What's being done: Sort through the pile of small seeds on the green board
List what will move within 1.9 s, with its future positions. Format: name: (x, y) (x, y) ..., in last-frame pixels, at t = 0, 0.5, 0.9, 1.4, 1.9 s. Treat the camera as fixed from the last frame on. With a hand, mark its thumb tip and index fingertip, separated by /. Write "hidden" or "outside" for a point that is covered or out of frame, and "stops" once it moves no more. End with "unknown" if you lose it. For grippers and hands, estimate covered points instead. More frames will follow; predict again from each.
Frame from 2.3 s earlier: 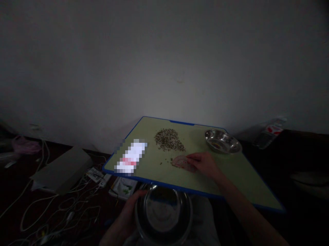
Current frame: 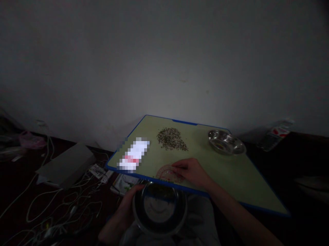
clear pink plastic protractor: (169, 174) (167, 175) (163, 171) (166, 169) (175, 162)
left hand: (146, 187)/(151, 189) (147, 188)/(150, 190) (143, 185)/(147, 189) (142, 186)/(146, 189) (151, 194)/(155, 199)
right hand: (174, 169)/(170, 170) (174, 172)/(170, 172) (168, 168)/(165, 167) (172, 166)/(169, 165) (182, 159)/(177, 158)

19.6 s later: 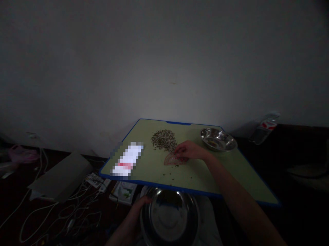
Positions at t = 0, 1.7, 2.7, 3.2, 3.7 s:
clear pink plastic protractor: (175, 160) (178, 182) (184, 163) (176, 172) (176, 178)
stainless steel bowl: (170, 217) hidden (160, 214) stops
right hand: (176, 157)/(175, 156) (185, 180)/(180, 176) (188, 159)/(185, 158) (182, 168)/(178, 165) (182, 174)/(177, 170)

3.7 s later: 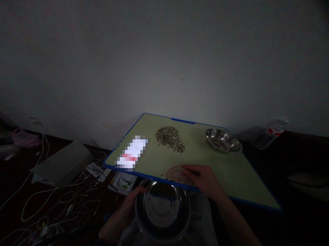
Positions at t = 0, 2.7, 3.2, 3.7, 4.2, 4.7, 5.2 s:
clear pink plastic protractor: (179, 174) (186, 141) (181, 144) (180, 145) (180, 147) (180, 147) (179, 149)
stainless steel bowl: (163, 209) (169, 209) (169, 209) (170, 209) (172, 212) stops
left hand: (149, 189)/(152, 195) (148, 186)/(152, 181) unknown
right hand: (186, 171)/(181, 167) (188, 139)/(185, 138) (184, 141)/(181, 141) (182, 143)/(180, 142) (181, 145)/(179, 143) stops

